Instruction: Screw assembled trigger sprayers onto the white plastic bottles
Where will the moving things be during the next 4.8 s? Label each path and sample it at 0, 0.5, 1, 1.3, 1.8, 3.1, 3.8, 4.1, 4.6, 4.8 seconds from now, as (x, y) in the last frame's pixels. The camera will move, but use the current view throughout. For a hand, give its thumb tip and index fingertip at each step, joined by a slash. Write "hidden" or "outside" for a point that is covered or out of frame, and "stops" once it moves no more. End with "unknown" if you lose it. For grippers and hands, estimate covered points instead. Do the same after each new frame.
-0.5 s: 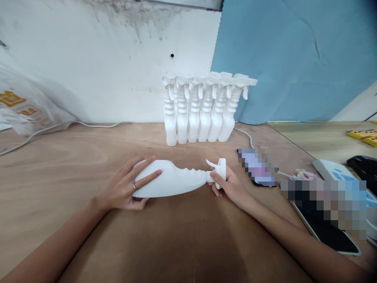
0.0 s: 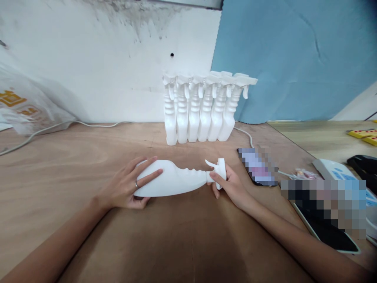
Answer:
white plastic bottle: (167, 178) (166, 178) (169, 181) (168, 178) (158, 178) (148, 179) (153, 125) (157, 124) (161, 126) (161, 125)
white trigger sprayer head: (219, 171) (218, 169) (221, 173) (218, 172) (208, 175) (199, 163) (143, 83) (147, 83) (157, 83) (155, 85)
left hand: (148, 191)/(162, 171) (149, 190)/(161, 170) (155, 195)/(162, 171) (155, 192)/(163, 171) (180, 197)/(187, 166) (146, 173)/(153, 161) (160, 137)/(146, 126) (164, 138)/(151, 124) (167, 140)/(156, 125) (167, 141)/(156, 124)
right hand: (210, 174)/(211, 166) (208, 180)/(209, 164) (207, 181)/(211, 177) (206, 178)/(209, 176) (196, 181)/(199, 179) (205, 174)/(200, 167) (202, 175)/(199, 172) (200, 176)/(197, 174) stops

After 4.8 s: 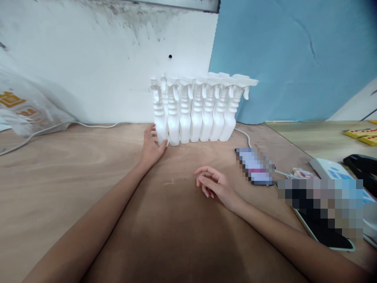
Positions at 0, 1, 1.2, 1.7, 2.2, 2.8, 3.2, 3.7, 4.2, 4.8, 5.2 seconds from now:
left hand: (167, 141)/(156, 125) (156, 157)/(190, 158) (159, 159)/(193, 162) (160, 160)/(191, 162) (159, 158)/(189, 160) (159, 158)/(188, 159) (164, 164)/(150, 183) (160, 160)/(155, 175) (167, 179)/(151, 181) (149, 189)/(147, 183) (148, 169)/(140, 175)
right hand: (199, 177)/(197, 176) (202, 179)/(199, 181) (202, 179)/(200, 181) (202, 180)/(200, 181) (232, 153)/(205, 152) (232, 153)/(207, 151) (222, 160)/(234, 177) (220, 160)/(225, 172) (215, 171)/(231, 179) (230, 189)/(229, 182) (225, 174)/(233, 181)

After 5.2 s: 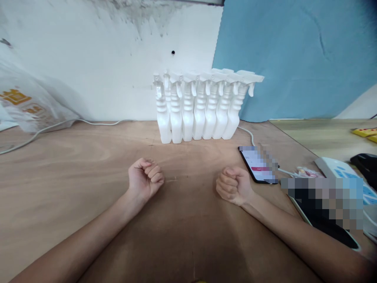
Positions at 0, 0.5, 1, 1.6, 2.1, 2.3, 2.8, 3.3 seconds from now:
white plastic bottle: (164, 124) (164, 124) (164, 124) (158, 123) (166, 159) (172, 184) (166, 187) (176, 184)
white trigger sprayer head: (158, 83) (158, 83) (158, 83) (152, 81) (191, 124) (220, 156) (224, 161) (222, 156)
left hand: (151, 166)/(143, 172) (148, 163)/(139, 171) (154, 150)/(149, 159) (162, 138)/(156, 131) unknown
right hand: (228, 172)/(235, 179) (234, 163)/(242, 175) (228, 159)/(236, 170) (226, 159)/(235, 170) (220, 161)/(213, 159) (217, 166)/(214, 164) (214, 170)/(213, 165) (215, 162)/(216, 160)

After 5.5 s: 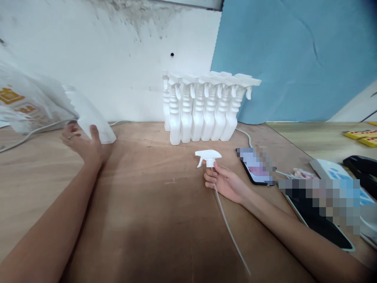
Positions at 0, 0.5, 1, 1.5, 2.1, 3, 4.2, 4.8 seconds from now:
white trigger sprayer head: (209, 157) (197, 169) (186, 174) (178, 171) (179, 172) (180, 178) (180, 172) (179, 176)
thin white dip tube: (229, 226) (247, 227) (252, 185) stops
small screwdriver with clear handle: hidden hidden (267, 160) (251, 164) (226, 169) (217, 189) (222, 181) (223, 176)
left hand: (95, 127)/(76, 124) (198, 181)/(195, 159) (185, 166)/(185, 170) (179, 159)/(179, 167) (180, 160)/(183, 165) (189, 169)/(184, 176) (184, 170)/(180, 160) (171, 141)/(164, 135)
right hand: (212, 163)/(206, 165) (201, 178)/(196, 179) (226, 154)/(225, 145) unknown

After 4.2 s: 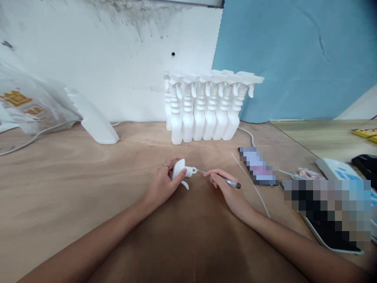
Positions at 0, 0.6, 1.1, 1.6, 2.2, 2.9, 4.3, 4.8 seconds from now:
white plastic bottle: (176, 126) (176, 126) (165, 128) (170, 150) (179, 190) (177, 189) (140, 135) (127, 121)
white trigger sprayer head: (176, 82) (176, 82) (155, 78) (188, 112) (230, 155) (228, 156) (256, 141) (237, 150)
thin white dip tube: hidden hidden hidden hidden hidden hidden (230, 146) (261, 218)
small screwdriver with clear handle: (224, 180) (225, 175) (230, 175) (239, 167) (243, 166) (241, 168) hidden (259, 154)
left hand: (185, 169)/(181, 160) (173, 141)/(166, 135) (166, 144)/(162, 134) unknown
right hand: (212, 172)/(205, 178) (215, 169)/(210, 172) (221, 165)/(211, 163) (228, 162)/(222, 158) (224, 164)/(223, 151) (223, 165)/(219, 151) (255, 141)/(254, 141) (239, 149)/(237, 153)

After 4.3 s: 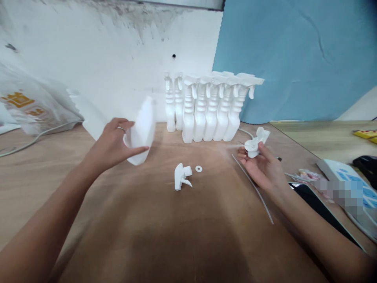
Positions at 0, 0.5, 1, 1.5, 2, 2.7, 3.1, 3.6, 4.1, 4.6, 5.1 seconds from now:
white trigger sprayer head: (181, 175) (181, 175) (181, 175) (181, 175) (182, 175) (181, 163) (175, 160) stops
white plastic bottle: (141, 135) (128, 121) (123, 119) stops
white trigger sprayer head: (256, 142) (238, 151) (231, 157) (228, 151) (226, 153) (232, 146) (234, 145) (209, 165) (185, 174) (187, 173) (182, 180)
thin white dip tube: (231, 147) (262, 219) (266, 218) (263, 210) (272, 217) (261, 202) (257, 196) (269, 227) (247, 184) stops
small screwdriver with clear handle: hidden (260, 155) (250, 160) (246, 159) (244, 162) (247, 157) (251, 156) (234, 175) (237, 180) (223, 195) (221, 189)
left hand: (146, 149)/(136, 126) (141, 129)/(118, 118) (137, 128)/(112, 118) (137, 129)/(110, 115) (185, 167)/(184, 160) (178, 171)/(187, 164) (196, 192)/(206, 189) (201, 176)/(203, 172) (184, 165)/(186, 164) (188, 170)/(187, 169) (184, 170)/(186, 174)
right hand: (256, 142)/(255, 142) (240, 150)/(237, 153) (233, 155)/(234, 163) (234, 152)/(231, 156) (232, 155)/(228, 158) (238, 150)/(234, 144) (238, 151)/(238, 142) (217, 175)/(213, 165) (227, 176)/(213, 169) (212, 191)/(205, 189) (209, 187)/(203, 187)

